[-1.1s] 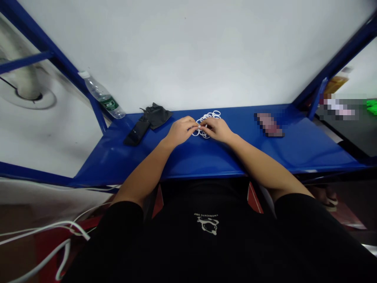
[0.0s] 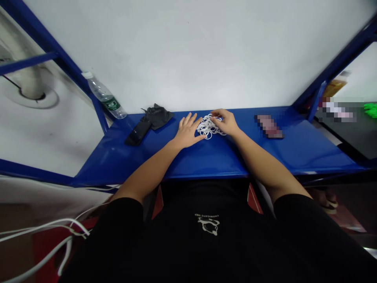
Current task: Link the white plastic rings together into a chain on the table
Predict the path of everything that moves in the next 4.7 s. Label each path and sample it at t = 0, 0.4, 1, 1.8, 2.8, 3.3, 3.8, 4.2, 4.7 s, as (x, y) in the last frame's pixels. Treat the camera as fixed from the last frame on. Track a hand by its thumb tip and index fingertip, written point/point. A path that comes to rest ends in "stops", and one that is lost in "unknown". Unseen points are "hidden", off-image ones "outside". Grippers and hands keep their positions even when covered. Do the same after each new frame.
pile of white plastic rings: (207, 126) (207, 126) (203, 127) (197, 128) (201, 122) (201, 120) stops
left hand: (205, 136)/(203, 118) (207, 140)/(204, 123) (201, 138)/(195, 119) (191, 141)/(188, 127) (196, 133)/(193, 124) (193, 131)/(193, 119) (194, 131)/(193, 121) (194, 131)/(193, 122) (199, 132)/(200, 126)
right hand: (209, 118)/(209, 113) (207, 123)/(206, 118) (212, 128)/(217, 128) (206, 132)/(206, 132) (203, 135)/(203, 134) (203, 135)/(199, 130) (215, 121)/(212, 116) (215, 125)/(209, 116) (215, 129)/(214, 127)

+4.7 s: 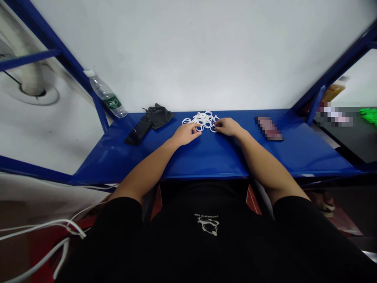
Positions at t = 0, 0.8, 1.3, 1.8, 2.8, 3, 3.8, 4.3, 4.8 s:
white plastic ring: (214, 128) (205, 135) (204, 134) (206, 145) stops
white plastic ring: hidden hidden hidden hidden (205, 132) (204, 133) (205, 134) (204, 149) (203, 151)
left hand: (199, 133)/(200, 127) (202, 135)/(200, 140) (203, 138)/(199, 141) (207, 146)/(198, 145) (203, 134)/(200, 136) (203, 134)/(199, 138) (204, 137)/(199, 139) (207, 151)/(203, 148) (206, 138)/(203, 140)
right hand: (215, 130)/(215, 128) (206, 134)/(203, 134) (207, 129)/(203, 128) (214, 127)/(213, 119) (206, 132)/(206, 130) (207, 132)/(205, 132) (208, 133)/(206, 135) (213, 129)/(207, 125) (210, 132)/(203, 124)

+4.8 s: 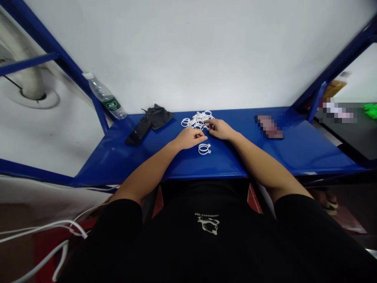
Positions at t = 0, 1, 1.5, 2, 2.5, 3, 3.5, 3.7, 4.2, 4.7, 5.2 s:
white plastic ring: hidden (202, 134) (201, 129) (202, 130) (204, 133) (201, 144) stops
white plastic ring: hidden hidden hidden hidden hidden hidden (206, 132) (199, 143) stops
left hand: (206, 138)/(203, 139) (202, 132)/(196, 138) (203, 134)/(198, 137) (203, 133)/(195, 138) (205, 137)/(199, 143) (199, 131)/(198, 131) (193, 131)/(194, 130) (192, 130)/(192, 128) (192, 127)/(193, 128) (194, 130)/(197, 127) (195, 125)/(197, 125)
right hand: (210, 131)/(203, 123) (205, 132)/(198, 133) (211, 126)/(203, 121) (207, 131)/(205, 126) (209, 130)/(206, 129) (209, 129)/(207, 130) (208, 131)/(202, 130) (206, 132)/(200, 132) (202, 133)/(194, 129) (199, 136)/(195, 130) (201, 126)/(201, 116)

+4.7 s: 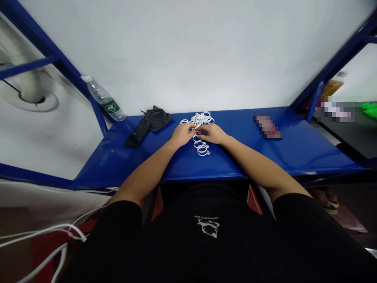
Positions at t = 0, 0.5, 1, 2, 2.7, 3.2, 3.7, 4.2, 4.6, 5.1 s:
white plastic ring: hidden hidden (201, 130) (208, 135) (208, 137) (213, 141) stops
right hand: (198, 137)/(195, 132) (201, 127)/(200, 118) (200, 129)/(199, 129) (208, 132)/(201, 131) (204, 132)/(198, 131) (206, 134)/(199, 132) (205, 131)/(200, 130) (209, 124)/(205, 125) (211, 124)/(208, 127) (204, 129)/(199, 126)

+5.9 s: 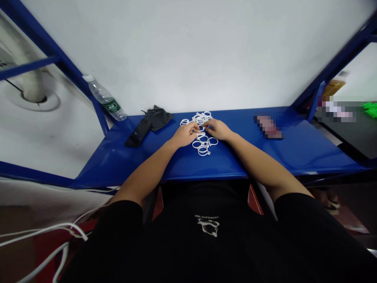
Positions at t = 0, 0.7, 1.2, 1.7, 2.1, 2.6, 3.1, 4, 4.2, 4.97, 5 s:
white plastic ring: hidden hidden hidden hidden hidden hidden (210, 117) (220, 114) stops
right hand: (207, 130)/(201, 127) (209, 128)/(202, 126) (210, 126)/(207, 128) (209, 128)/(205, 130) (212, 125)/(206, 120) (213, 127)/(208, 123) (210, 122)/(208, 114) (221, 107)/(221, 107) (220, 109)/(221, 110) stops

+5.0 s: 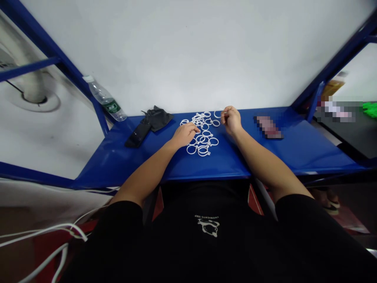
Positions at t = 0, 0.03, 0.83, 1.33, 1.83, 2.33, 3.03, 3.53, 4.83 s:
white plastic ring: (218, 114) (217, 115) (216, 139) stops
left hand: (192, 131)/(199, 133) (192, 131)/(199, 133) (188, 125)/(192, 124) (184, 129)/(187, 125) (184, 129)/(186, 124) (184, 125)/(187, 123) (189, 127)/(193, 126) (189, 129)/(195, 130) (185, 127)/(188, 127)
right hand: (221, 111)/(223, 111) (220, 112)/(221, 111) (214, 122)/(212, 118) (217, 122)/(211, 120) (215, 120)/(209, 120) (211, 126)/(204, 127) (211, 128)/(204, 126) (207, 127)/(209, 129) (214, 120)/(210, 122)

